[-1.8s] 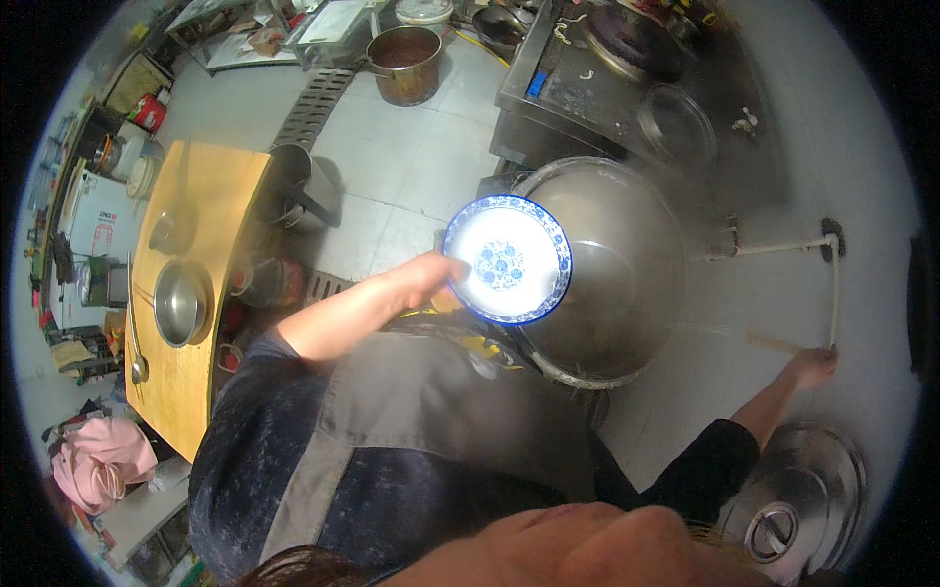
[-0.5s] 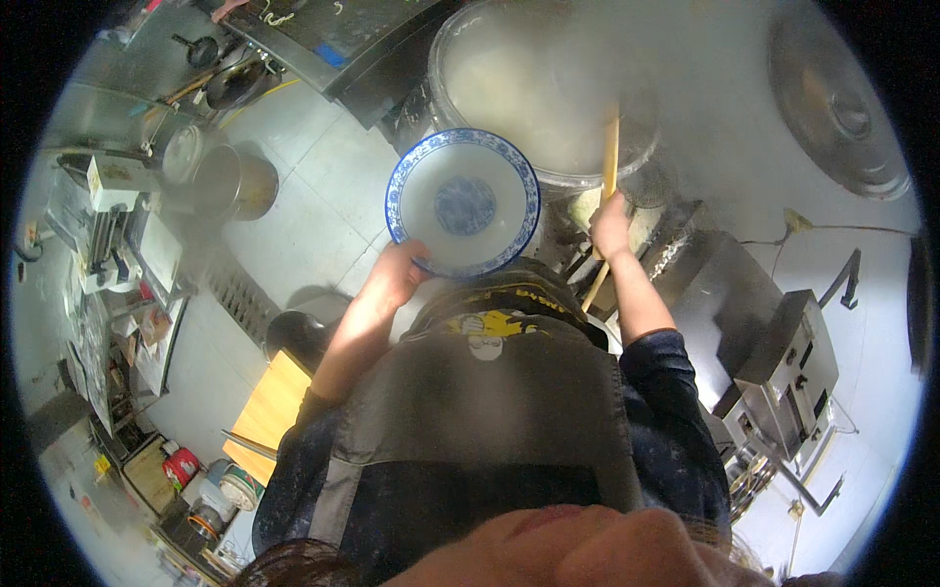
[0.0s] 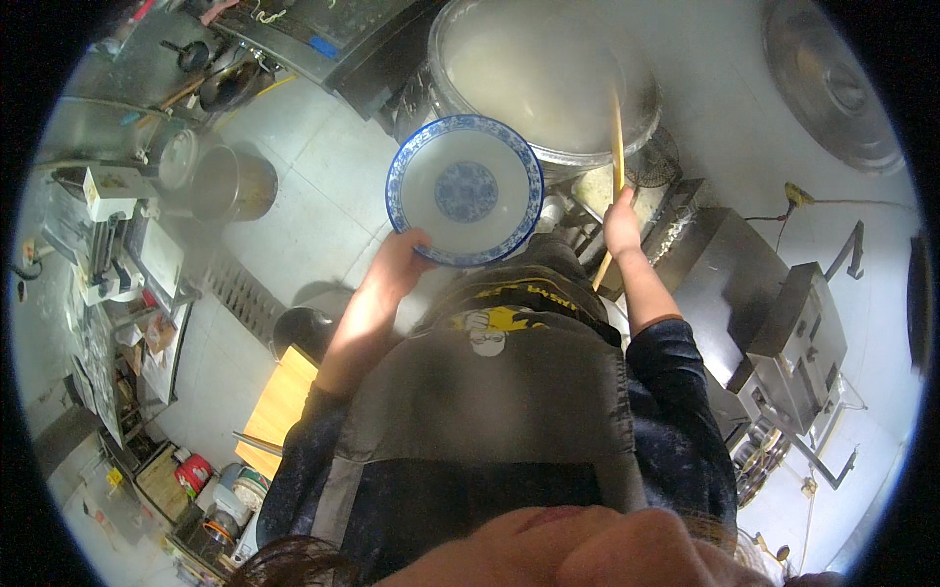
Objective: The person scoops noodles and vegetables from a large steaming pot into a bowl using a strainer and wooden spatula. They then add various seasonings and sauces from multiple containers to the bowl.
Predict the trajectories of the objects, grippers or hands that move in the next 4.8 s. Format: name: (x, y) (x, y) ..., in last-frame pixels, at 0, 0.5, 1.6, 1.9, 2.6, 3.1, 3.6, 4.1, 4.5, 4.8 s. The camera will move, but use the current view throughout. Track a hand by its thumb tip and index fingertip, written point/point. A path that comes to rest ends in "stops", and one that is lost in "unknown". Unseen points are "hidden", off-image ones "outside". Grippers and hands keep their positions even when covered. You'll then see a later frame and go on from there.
blue and white patterned bowl: (464, 191) (462, 187) (460, 173) (462, 168) (457, 166) (468, 152) (485, 143) stops
wire mesh strainer with wooden handle: (615, 103) (614, 113) (607, 102) (607, 99) (608, 103) (532, 111) (561, 111) (533, 113) (516, 100) (508, 102)
left hand: (424, 235)/(433, 225) (423, 233)/(431, 225) (422, 217)/(431, 209) (423, 211)/(432, 202) (424, 209)/(432, 201) (446, 191)/(452, 186) (475, 183)/(480, 178) stops
right hand: (615, 209)/(621, 194) (615, 207)/(618, 195) (614, 213)/(619, 199) (612, 210)/(618, 194) (597, 211)/(607, 197) (580, 136)/(563, 135) (586, 116)/(575, 117) (547, 134)/(544, 138) (537, 125)/(532, 128) (547, 149)/(544, 150)

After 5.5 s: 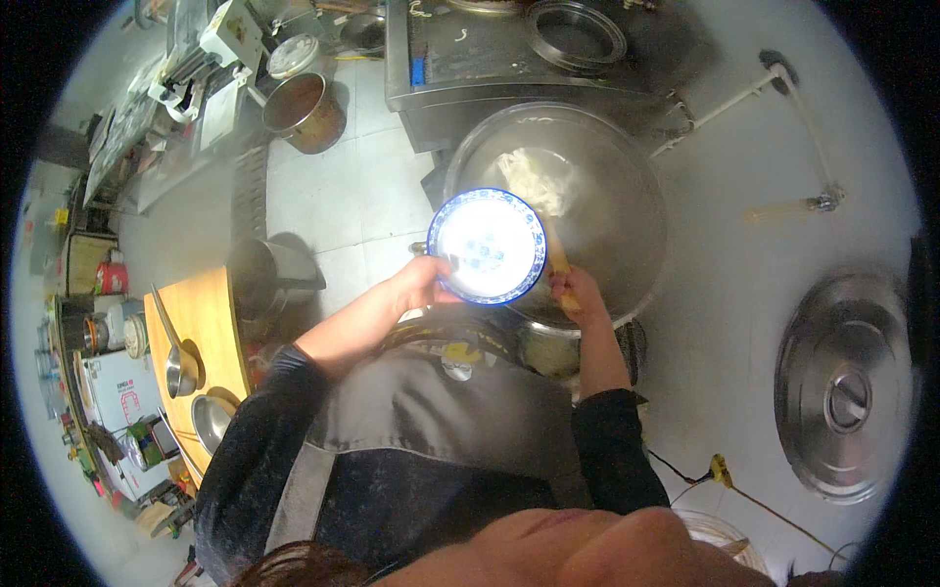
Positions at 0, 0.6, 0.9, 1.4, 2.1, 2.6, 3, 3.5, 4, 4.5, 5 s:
blue and white patterned bowl: (486, 247) (485, 247) (494, 228) (476, 233) (472, 236) (471, 236) (470, 236) (471, 236) (473, 235) (472, 234) (501, 202)
wire mesh strainer with wooden handle: (551, 220) (578, 233) (587, 231) (629, 233) (532, 278) (524, 261) (543, 234) (568, 246) (578, 206) (585, 203) (632, 189)
left hand: (451, 270)/(464, 267) (452, 269)/(469, 265) (464, 250)/(479, 247) (444, 257)/(460, 253) (441, 264)/(455, 262) (439, 263)/(453, 258) (442, 262)/(454, 256) (439, 263)/(454, 255) (441, 260)/(458, 255) (436, 253)/(457, 242) (465, 226)/(487, 213)
right hand: (555, 275)/(551, 271) (568, 332)/(563, 322) (536, 374)/(540, 361) (633, 323)/(642, 310) (567, 316)/(564, 310) (516, 274)/(514, 274) (531, 275)/(532, 280) (565, 270)/(561, 269) (557, 322)/(558, 318) (554, 347)/(550, 347) (558, 379)/(569, 367)

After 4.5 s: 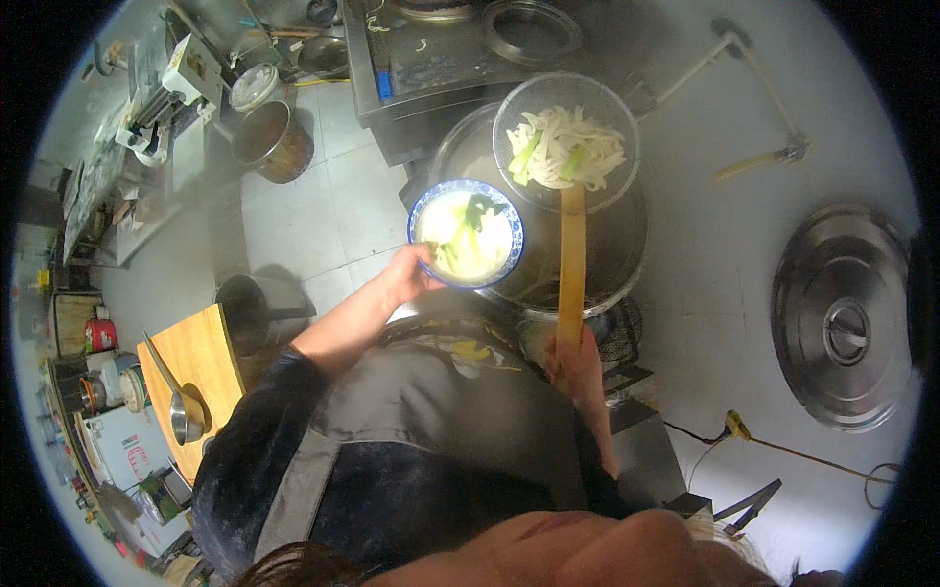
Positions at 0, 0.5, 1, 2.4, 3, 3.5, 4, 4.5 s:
blue and white patterned bowl: (466, 233) (490, 198) (459, 237) stops
wire mesh strainer with wooden handle: (571, 188) (612, 169) (588, 261) (555, 257) (545, 263) (578, 207) (567, 198) (607, 190)
left hand: (433, 257)/(451, 244) (459, 225)/(477, 212) (425, 266)/(442, 251) (426, 265)/(443, 251) (427, 251)/(439, 244) (416, 231)/(436, 236) stops
right hand: (564, 328)/(559, 329) (571, 360)/(579, 347) (608, 304)/(607, 300) (566, 270)/(563, 268) (549, 277)/(545, 276) (564, 326)/(562, 326) (553, 384)/(563, 367) (597, 316)/(606, 301)

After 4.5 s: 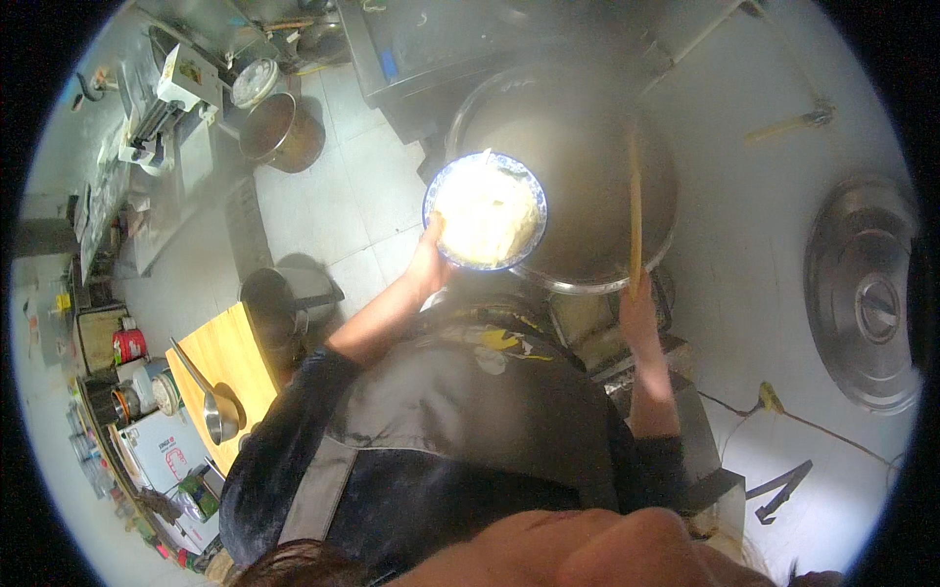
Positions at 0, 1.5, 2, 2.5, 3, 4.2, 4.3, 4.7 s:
blue and white patterned bowl: (485, 211) (464, 223) (468, 221) stops
wire mesh strainer with wooden handle: (633, 154) (555, 201) (621, 155) (634, 204) (554, 230) (551, 219) (546, 212) (610, 169)
left hand: (434, 212)/(459, 212) (416, 229)/(439, 226) (418, 225)/(443, 223) (421, 221)/(447, 219) (427, 221)/(447, 221) stops
right hand: (630, 287)/(638, 270) (562, 219)/(558, 213) (653, 236)/(654, 215) (675, 263)/(679, 259) (584, 275)/(577, 263) (552, 245)/(546, 239) (544, 233)/(539, 227) (636, 255)/(631, 240)

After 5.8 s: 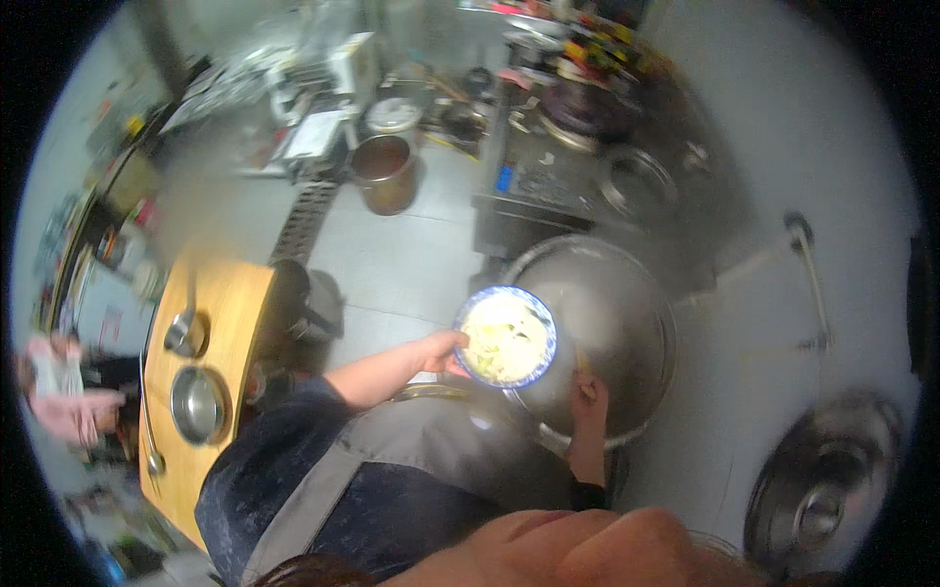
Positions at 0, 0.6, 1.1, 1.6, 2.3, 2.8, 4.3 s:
blue and white patterned bowl: (504, 336) (542, 317) (553, 282) (483, 347) stops
wire mesh strainer with wooden handle: (580, 357) (593, 358) (566, 384) (710, 274) (681, 304) (588, 391) (616, 383)
left hand: (470, 344)/(480, 345) (510, 307)/(514, 303) (511, 282)/(525, 242) (446, 360)/(459, 361) (449, 356)/(463, 355) (445, 350)/(465, 349) (444, 341)/(465, 343)
right hand: (591, 378)/(588, 372) (552, 432)/(552, 427) (539, 454)/(538, 450) (636, 430)/(637, 400) (627, 447)/(628, 420) (563, 442)/(557, 436) (572, 473)/(570, 461)

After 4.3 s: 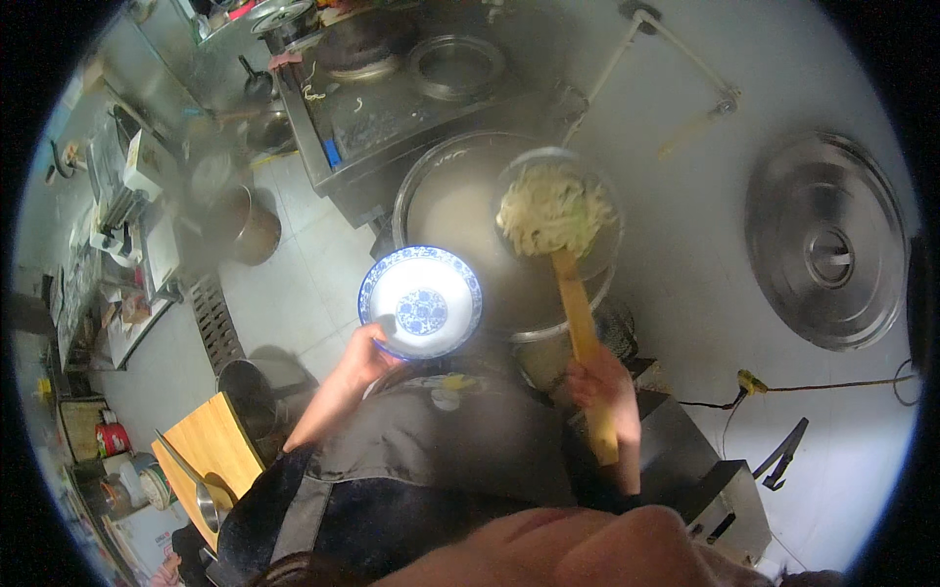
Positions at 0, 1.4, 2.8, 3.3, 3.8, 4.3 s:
blue and white patterned bowl: (420, 304) (486, 239) (404, 343) outside outside outside
wire mesh strainer with wooden handle: (562, 252) (614, 190) (547, 348) (547, 348) (547, 348) hidden
left hand: (386, 333)/(406, 318) (444, 258)/(470, 250) (356, 285)/(390, 305) (470, 555)/(473, 557) outside outside
right hand: (585, 359)/(576, 348) (585, 368)/(588, 352) (437, 489)/(433, 488) outside outside outside

